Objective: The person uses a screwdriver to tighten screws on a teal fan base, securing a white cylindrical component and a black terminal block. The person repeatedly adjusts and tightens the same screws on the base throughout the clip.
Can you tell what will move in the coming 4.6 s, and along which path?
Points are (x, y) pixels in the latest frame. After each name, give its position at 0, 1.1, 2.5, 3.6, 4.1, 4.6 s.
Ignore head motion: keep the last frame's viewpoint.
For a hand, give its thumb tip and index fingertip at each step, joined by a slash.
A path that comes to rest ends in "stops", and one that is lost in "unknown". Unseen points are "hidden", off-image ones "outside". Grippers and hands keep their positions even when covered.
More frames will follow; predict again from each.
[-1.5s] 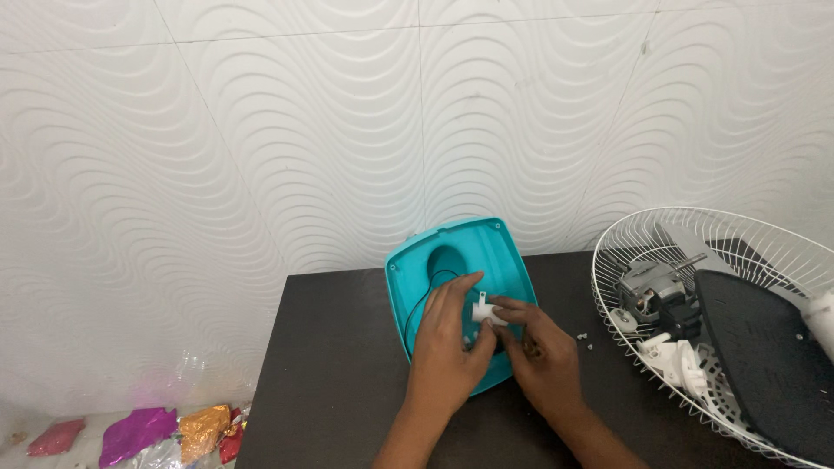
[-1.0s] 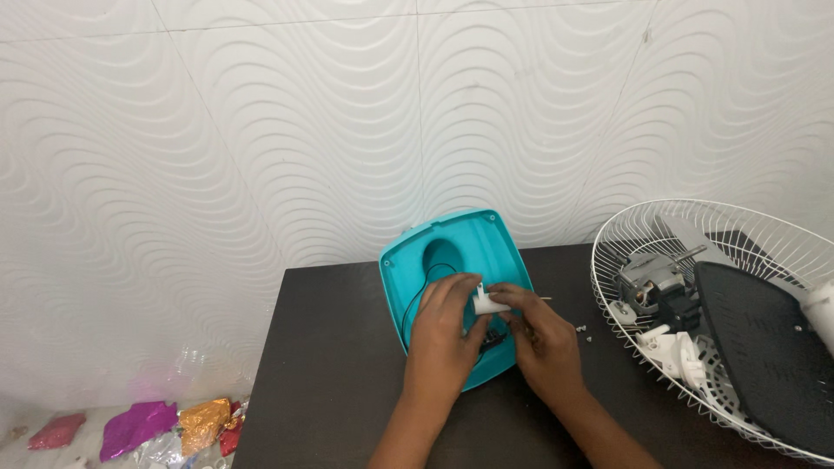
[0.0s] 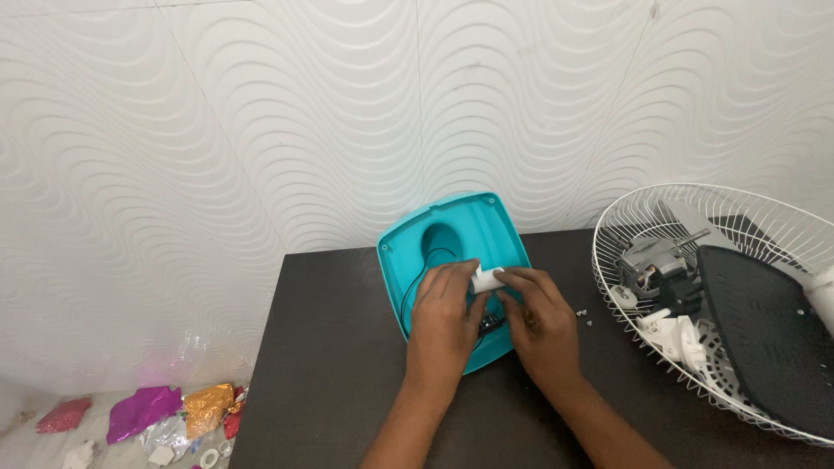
white cylindrical capacitor: (487, 280) (487, 283) (500, 299) (502, 298) (504, 301) (496, 296)
yellow-handled screwdriver: (532, 319) hidden (583, 320) (608, 338) (606, 326) (546, 309)
small metal screw: (589, 323) (589, 323) hidden (572, 318) (555, 305) (496, 283)
left hand: (486, 295)/(475, 262) (483, 298)/(477, 265) (495, 315)/(486, 281) (497, 315)/(491, 279) (500, 316)/(492, 282) (495, 309)/(488, 277)
right hand: (502, 296)/(499, 273) (500, 294)/(495, 273) (583, 327)/(599, 334) (574, 326)/(580, 320) (556, 311)/(564, 301) (507, 292)/(501, 276)

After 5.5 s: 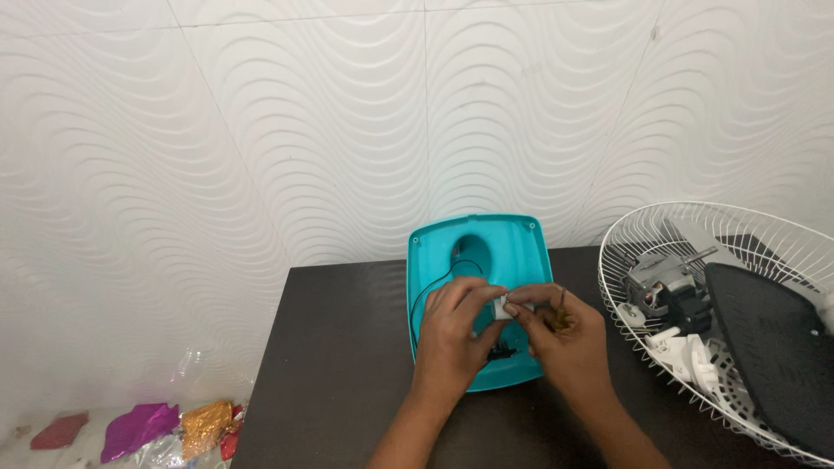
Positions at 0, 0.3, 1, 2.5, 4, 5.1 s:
yellow-handled screwdriver: (560, 317) (561, 315) (558, 314) (553, 324) (556, 315) (563, 293)
right hand: (513, 308)/(514, 301) (513, 307)/(512, 301) (512, 307)/(511, 300) (511, 309)/(508, 296) (527, 291)/(525, 277) (550, 300)/(544, 282)

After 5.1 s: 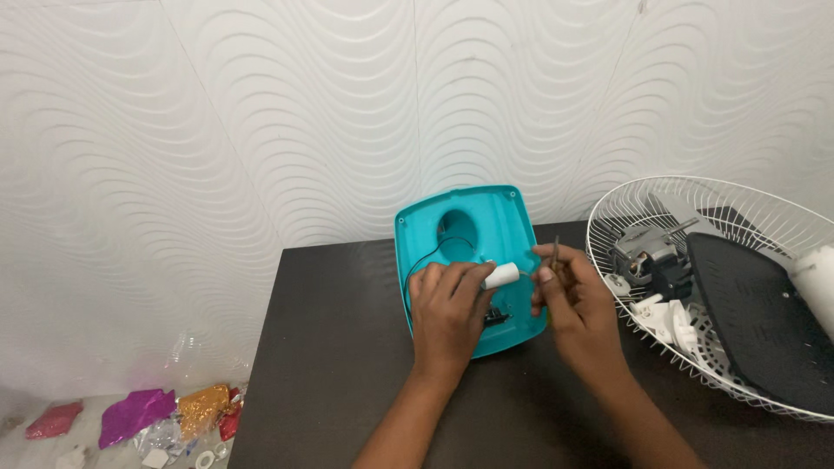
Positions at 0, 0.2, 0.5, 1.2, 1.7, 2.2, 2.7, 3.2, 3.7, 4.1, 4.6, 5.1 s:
yellow-handled screwdriver: (556, 266) (541, 280) (555, 294) (543, 294) (541, 290) (528, 288) (520, 286) (533, 287) (529, 286) (531, 285) stops
left hand: (497, 285)/(492, 263) (498, 286)/(494, 262) (499, 291)/(492, 258) (496, 293)/(485, 250) stops
right hand: (543, 274)/(538, 256) (538, 288)/(535, 265) (549, 305)/(546, 285) (526, 301)/(519, 276) (521, 295)/(517, 276) (515, 292)/(525, 277) (513, 295)/(529, 284) (523, 298)/(543, 286) (517, 292)/(536, 289) (519, 299)/(532, 280) (522, 289)/(548, 285) (522, 288)/(548, 280)

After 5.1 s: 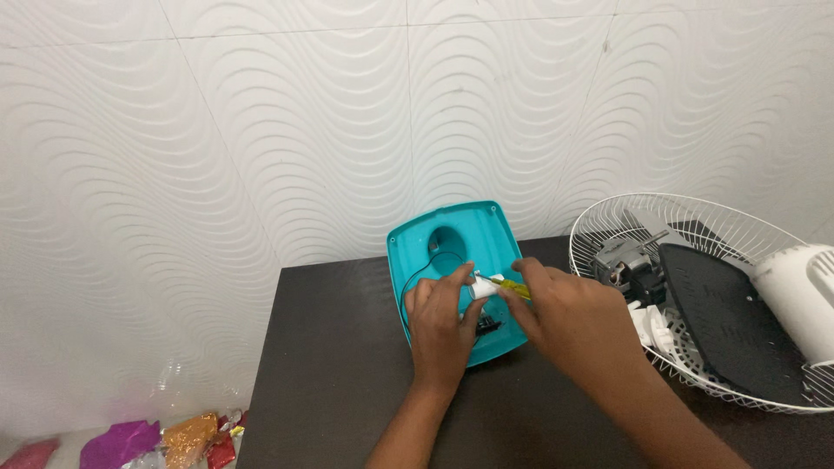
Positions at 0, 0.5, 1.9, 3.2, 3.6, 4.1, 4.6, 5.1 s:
yellow-handled screwdriver: (515, 288) (510, 285) (504, 281) (499, 278) (506, 280) (500, 283) stops
right hand: (505, 295)/(528, 287) (498, 292)/(523, 292) (509, 290)/(517, 271) (498, 289)/(521, 281) (503, 291)/(517, 268) (495, 291)/(525, 289) stops

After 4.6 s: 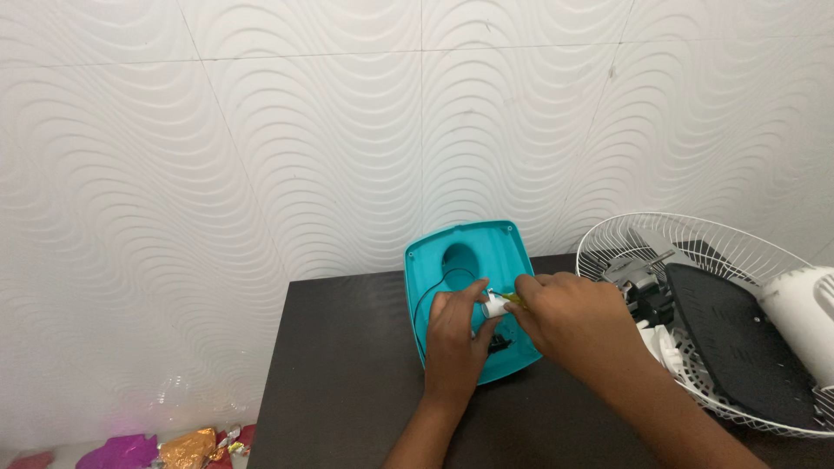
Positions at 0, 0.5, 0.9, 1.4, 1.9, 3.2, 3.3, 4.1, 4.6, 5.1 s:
yellow-handled screwdriver: (513, 300) (521, 299) (518, 303) (515, 308) (517, 307) (535, 306) (537, 304) (532, 298) (510, 289) (516, 300)
right hand: (509, 306)/(535, 303) (516, 307)/(533, 299) (501, 287)/(532, 303) (509, 311)/(527, 301) (507, 309)/(528, 298) (508, 307)/(529, 305) (510, 308)/(529, 301) (512, 320)/(517, 303) (511, 319)/(514, 308) (505, 317)/(520, 317)

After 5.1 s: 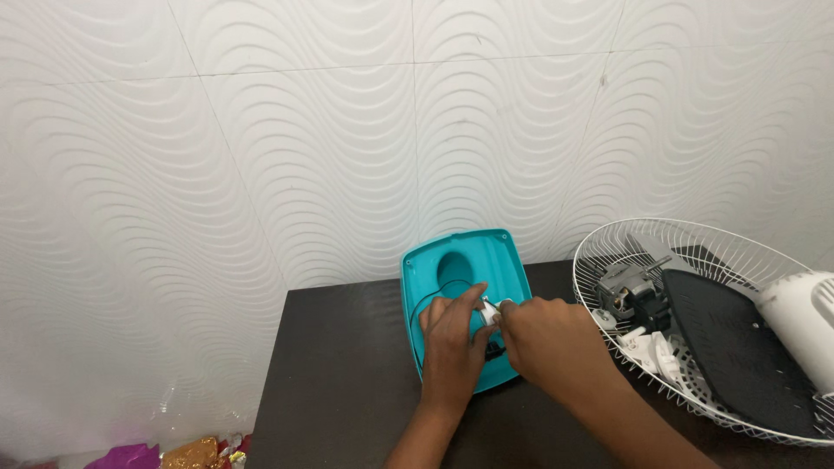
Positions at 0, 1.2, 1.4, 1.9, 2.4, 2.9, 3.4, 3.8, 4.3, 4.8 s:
teal fan base: (467, 310) (474, 309) (474, 309) (474, 309) (474, 309) (474, 309) (476, 309) (478, 310) (483, 310) (489, 313)
white cylindrical capacitor: (495, 313) (513, 309) stops
yellow-handled screwdriver: (496, 309) (606, 377) (583, 373) stops
small metal screw: hidden (571, 334) (571, 334) (557, 319) hidden hidden hidden hidden hidden hidden
left hand: (492, 326)/(485, 285) (548, 360)/(546, 333) (572, 403)/(572, 381) (569, 416)/(573, 390) (560, 386)/(554, 368) (472, 299)/(456, 278) (437, 281)/(426, 278) (442, 281)/(438, 268) (451, 283)/(451, 278) (453, 284)/(458, 284)
right hand: (502, 323)/(517, 323) (580, 397)/(582, 379) (586, 391)/(585, 368) (574, 348)/(558, 317) (572, 347)/(564, 331) (561, 340)/(549, 306) (540, 344)/(544, 334) (553, 362)/(528, 333) (502, 371)/(500, 349) (502, 371)/(498, 343)

